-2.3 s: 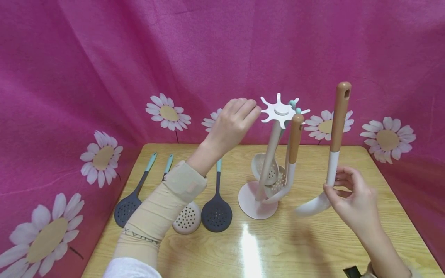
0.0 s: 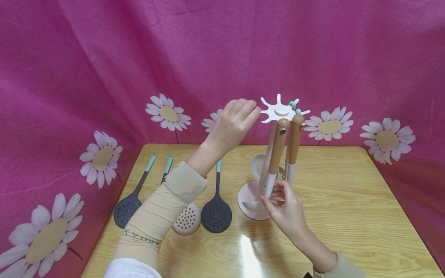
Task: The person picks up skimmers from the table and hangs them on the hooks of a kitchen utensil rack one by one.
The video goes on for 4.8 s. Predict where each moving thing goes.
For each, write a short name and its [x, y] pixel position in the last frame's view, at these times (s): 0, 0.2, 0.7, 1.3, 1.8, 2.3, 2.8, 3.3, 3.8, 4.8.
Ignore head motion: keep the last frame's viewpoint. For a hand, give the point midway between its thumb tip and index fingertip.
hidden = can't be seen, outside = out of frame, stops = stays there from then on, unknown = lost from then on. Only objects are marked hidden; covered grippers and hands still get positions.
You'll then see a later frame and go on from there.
left hand: [257, 111] [257, 112] [256, 112] [257, 112] [257, 112] [257, 112] [256, 112] [253, 114] [224, 144] [223, 169]
right hand: [267, 189] [267, 188] [267, 185] [278, 175] [309, 133] [308, 114] stops

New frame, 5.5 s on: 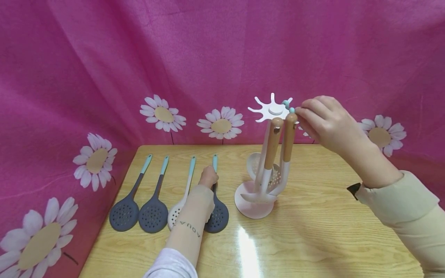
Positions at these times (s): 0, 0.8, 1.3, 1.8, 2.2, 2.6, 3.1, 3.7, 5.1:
dark gray skimmer with teal handle: [215, 196] [216, 193] [218, 188] [219, 168] [225, 141] [234, 128] [243, 125] [251, 125] [257, 135]
left hand: [218, 175] [224, 170] [229, 166] [231, 148] [236, 127] [243, 120] [251, 118] [256, 125] [263, 130]

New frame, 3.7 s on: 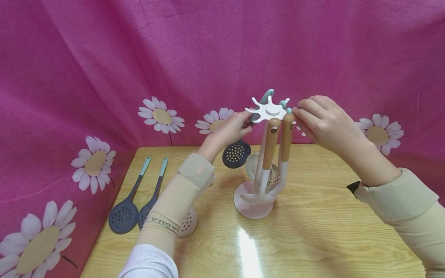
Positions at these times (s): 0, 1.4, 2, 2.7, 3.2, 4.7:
dark gray skimmer with teal handle: [248, 126] [255, 135] stops
white skimmer with teal handle: [189, 215] [189, 215] [189, 215] [189, 215] [189, 215] [189, 192]
left hand: [254, 125] [261, 131] [261, 131] [230, 123] [203, 151] [196, 174]

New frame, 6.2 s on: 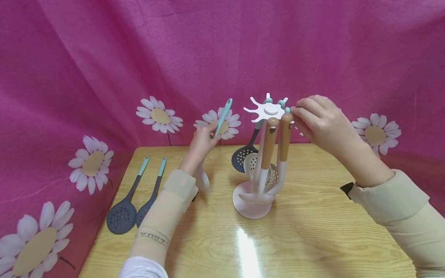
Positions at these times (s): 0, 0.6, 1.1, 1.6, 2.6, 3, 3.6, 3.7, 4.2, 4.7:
white skimmer with teal handle: [211, 145] [223, 127] [226, 126] [227, 127] [232, 133] [236, 136] stops
left hand: [221, 130] [231, 117] [233, 118] [234, 121] [238, 125] [241, 128] [243, 130] [243, 130] [242, 128] [212, 126]

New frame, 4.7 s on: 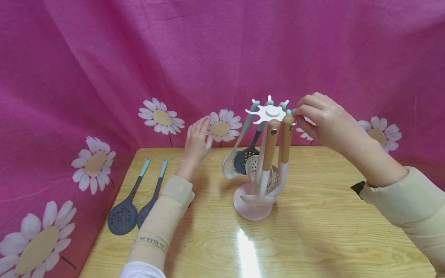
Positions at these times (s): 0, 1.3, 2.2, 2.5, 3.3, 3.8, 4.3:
dark gray skimmer with teal handle: [154, 198] [155, 197] [156, 196] [161, 189] [181, 153] [190, 140] [201, 133]
left hand: [214, 127] [171, 173] [169, 180] [173, 172] [190, 140] [198, 132] [207, 129]

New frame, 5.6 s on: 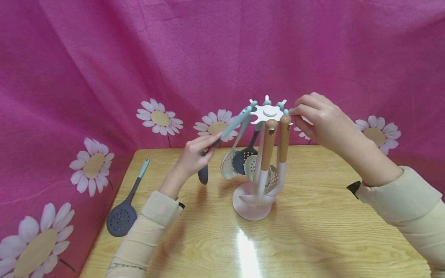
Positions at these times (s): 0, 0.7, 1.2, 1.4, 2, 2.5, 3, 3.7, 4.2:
dark gray skimmer with teal handle: [215, 144] [221, 149] [226, 149] [228, 150] [230, 152] stops
left hand: [221, 141] [227, 145] [230, 147] [231, 148] [234, 150] [236, 151] [230, 147] [182, 141] [161, 159]

